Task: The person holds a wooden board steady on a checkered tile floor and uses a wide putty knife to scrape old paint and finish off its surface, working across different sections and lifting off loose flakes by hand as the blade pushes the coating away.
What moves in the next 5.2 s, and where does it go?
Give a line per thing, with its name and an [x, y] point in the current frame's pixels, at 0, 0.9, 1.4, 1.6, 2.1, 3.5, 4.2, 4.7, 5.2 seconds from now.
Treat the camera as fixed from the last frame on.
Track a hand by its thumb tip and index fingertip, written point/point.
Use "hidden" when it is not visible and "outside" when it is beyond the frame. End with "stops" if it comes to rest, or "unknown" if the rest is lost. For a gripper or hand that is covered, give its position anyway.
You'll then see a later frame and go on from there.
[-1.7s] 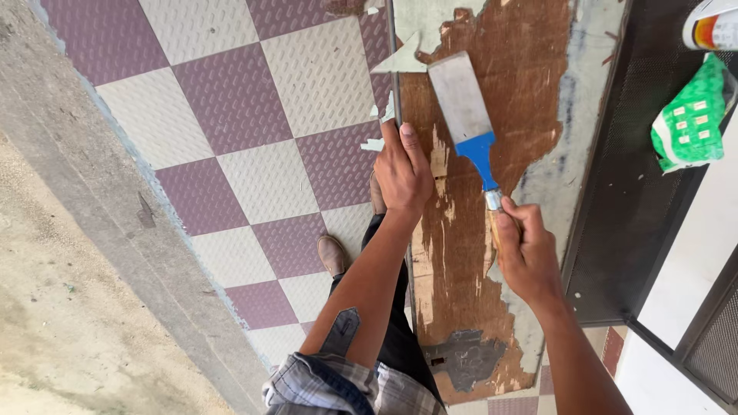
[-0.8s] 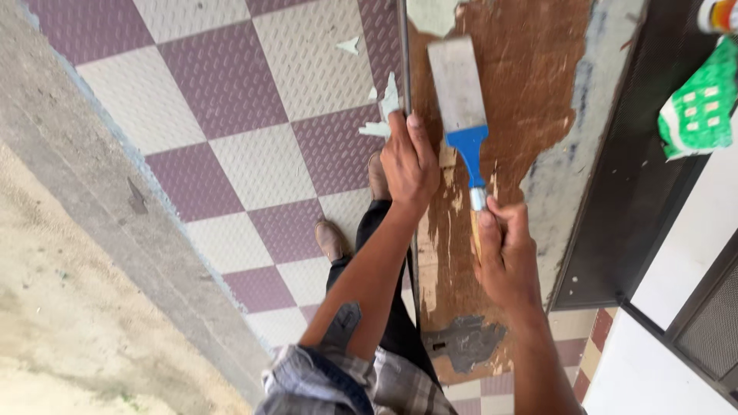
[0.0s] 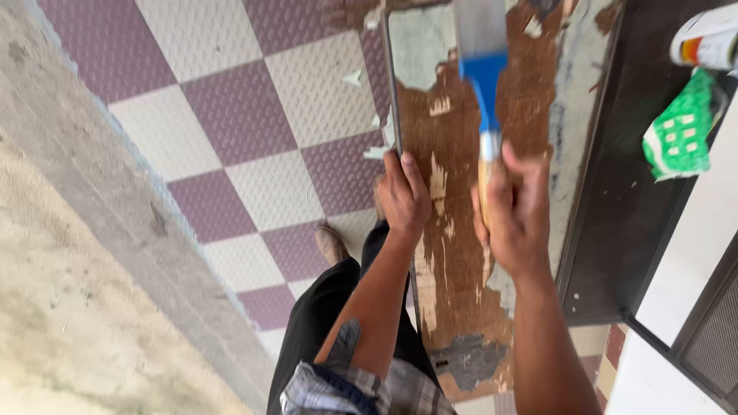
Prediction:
putty knife with blue neck and wooden handle: [484, 78] [451, 75] [457, 194] [443, 193] [445, 181] [456, 160] [458, 152] [450, 149] [459, 134]
rounded pale paint flake: hidden hidden [363, 110] [350, 90] outside stops
left hand: [410, 154]/[400, 153] [345, 87]/[324, 64] [380, 86]/[381, 77] [351, 75]/[348, 74] [378, 78]/[372, 71] [385, 67]/[383, 72] [384, 57]/[383, 74] [383, 64]/[383, 81] [382, 58]/[380, 76]
right hand: [496, 183]/[495, 168] [464, 181]/[466, 167] [441, 264]/[461, 242] [431, 261]/[445, 241] [435, 252]/[447, 231] [452, 226]/[461, 220] [464, 215]/[462, 212] [448, 220]/[449, 225] [473, 200]/[455, 210]

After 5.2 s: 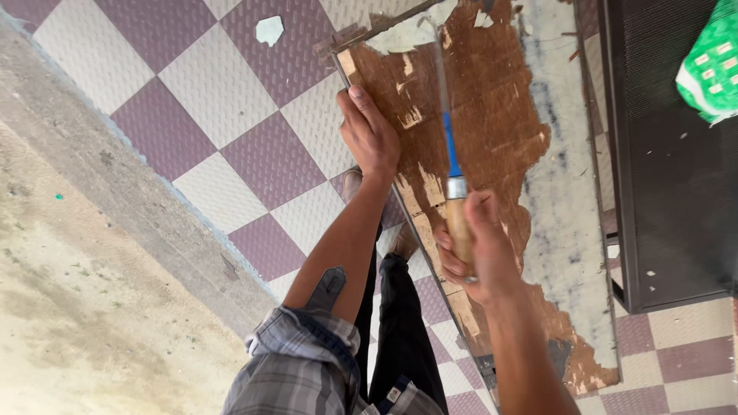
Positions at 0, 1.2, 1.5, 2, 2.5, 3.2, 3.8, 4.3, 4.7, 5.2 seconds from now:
putty knife with blue neck and wooden handle: [449, 136] [415, 101] [442, 152] [461, 176] [445, 126] [479, 139] [474, 125] [478, 123] [429, 67] [457, 148]
left hand: [356, 88]/[364, 101] [360, 104]/[372, 100] [372, 97]/[360, 91] [364, 93]/[365, 108] [361, 95]/[363, 114] [367, 95]/[368, 113] [363, 98]/[364, 111] [360, 86]/[363, 105] stops
right hand: [477, 198]/[464, 211] [440, 172]/[445, 174] [456, 205]/[458, 203] [476, 233]/[477, 230] [458, 192]/[467, 193] [501, 206]/[498, 203] [490, 188]/[494, 188] [492, 185]/[496, 184] [456, 137]/[454, 136] [483, 217]/[488, 221]

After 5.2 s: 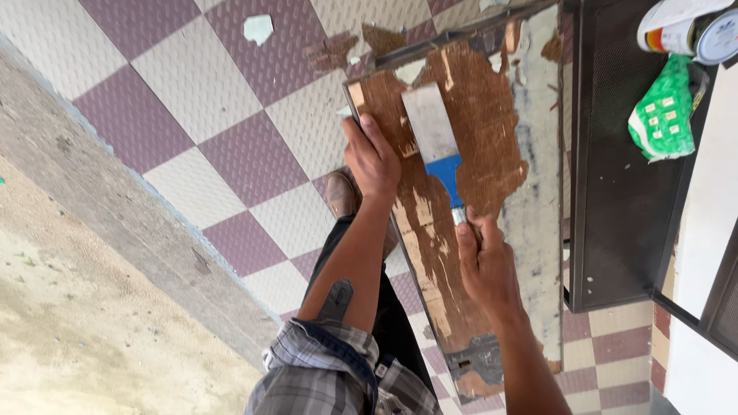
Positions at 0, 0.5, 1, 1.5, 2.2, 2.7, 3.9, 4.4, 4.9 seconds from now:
putty knife with blue neck and wooden handle: [445, 172] [441, 160] [428, 132] [437, 158] [465, 199] [493, 180] [445, 192] [458, 195] [480, 125]
left hand: [366, 113]/[368, 125] [370, 119]/[369, 118] [366, 113]/[362, 113] [370, 115]/[370, 125] [366, 108]/[343, 99] [377, 100]/[331, 84] [429, 153]/[436, 122] [428, 149]/[433, 121] [424, 154]/[423, 133]
right hand: [466, 236]/[468, 238] [455, 215]/[455, 205] [444, 198]/[449, 189] [454, 221]/[463, 218] [469, 263]/[482, 231] [483, 240]/[495, 210] [413, 231]/[425, 221] [437, 238]/[441, 225] [461, 175]/[464, 162]

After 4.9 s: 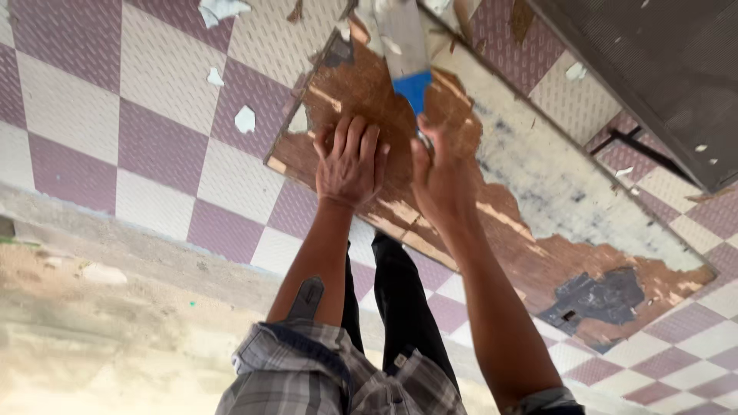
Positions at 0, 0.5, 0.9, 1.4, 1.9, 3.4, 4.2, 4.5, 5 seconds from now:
putty knife with blue neck and wooden handle: [413, 90] [454, 161] [432, 134] [457, 188] [468, 147] [476, 150] [402, 84] [453, 147] [420, 113]
left hand: [385, 147]/[375, 128] [392, 147]/[379, 129] [390, 141]/[376, 123] [389, 135]/[374, 115] [394, 137]/[377, 118] [410, 138]/[388, 120] [403, 149]/[390, 132] [404, 145]/[393, 132] [407, 145]/[396, 127]
right hand: [422, 148]/[424, 131] [460, 216]/[460, 200] [421, 184]/[429, 166] [456, 241]/[457, 222] [482, 192]/[484, 176] [500, 197]/[496, 179] [418, 129]/[425, 119] [470, 193]/[473, 174] [433, 150]/[439, 145]

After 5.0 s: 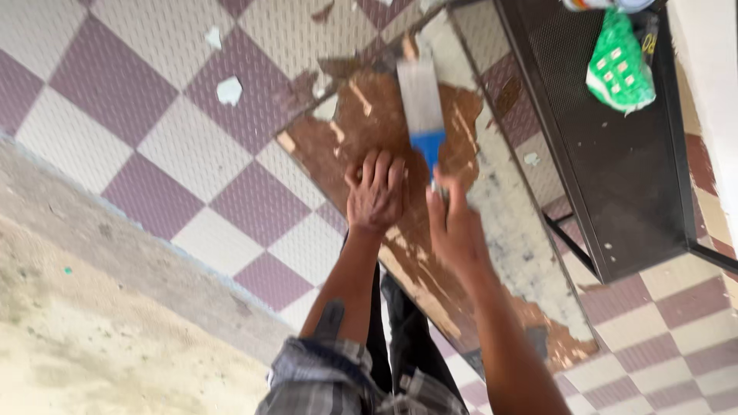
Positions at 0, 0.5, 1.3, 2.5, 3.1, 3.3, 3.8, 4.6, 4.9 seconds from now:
putty knife with blue neck and wooden handle: [429, 146] [440, 188] [394, 170] [394, 174] [426, 178] [435, 154] [443, 148] [437, 155] [424, 160]
left hand: [406, 171]/[402, 151] [286, 147]/[282, 149] [297, 145]/[322, 145] [305, 147]/[326, 148] [298, 146]/[324, 157] [299, 149]/[326, 158] [302, 152]/[326, 163] [298, 148]/[323, 158] [295, 145]/[321, 157]
right hand: [432, 182]/[435, 180] [463, 227]/[457, 210] [412, 212]/[414, 196] [413, 211]/[414, 193] [446, 216]/[443, 187] [451, 198]/[454, 171] [469, 187]/[470, 166] [463, 195]/[464, 176] [451, 196]/[452, 178]

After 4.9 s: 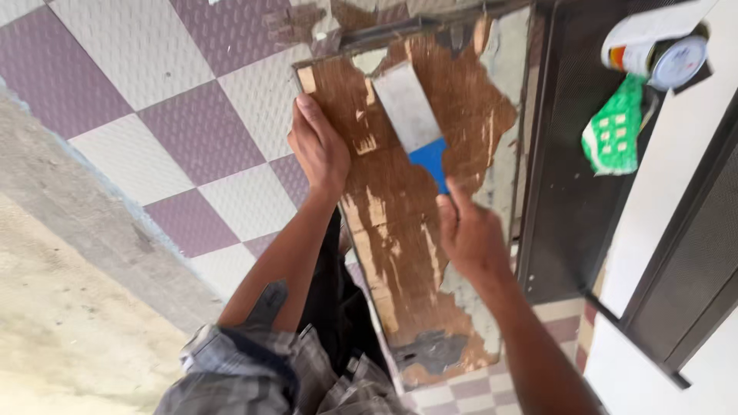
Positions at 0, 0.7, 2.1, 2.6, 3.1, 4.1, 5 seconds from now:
putty knife with blue neck and wooden handle: [429, 158] [418, 159] [411, 179] [339, 79] [398, 201] [336, 303] [359, 244]
left hand: [302, 91]/[320, 115] [305, 94]/[324, 110] [312, 88]/[330, 93] [315, 91]/[334, 101] [290, 89]/[303, 94] [393, 223]/[405, 197] [384, 170]/[399, 147]
right hand: [445, 203]/[449, 186] [424, 198]/[427, 189] [411, 211]/[404, 215] [354, 115]/[361, 103] [386, 256]/[407, 234] [297, 336]/[308, 325] [313, 264]/[325, 257]

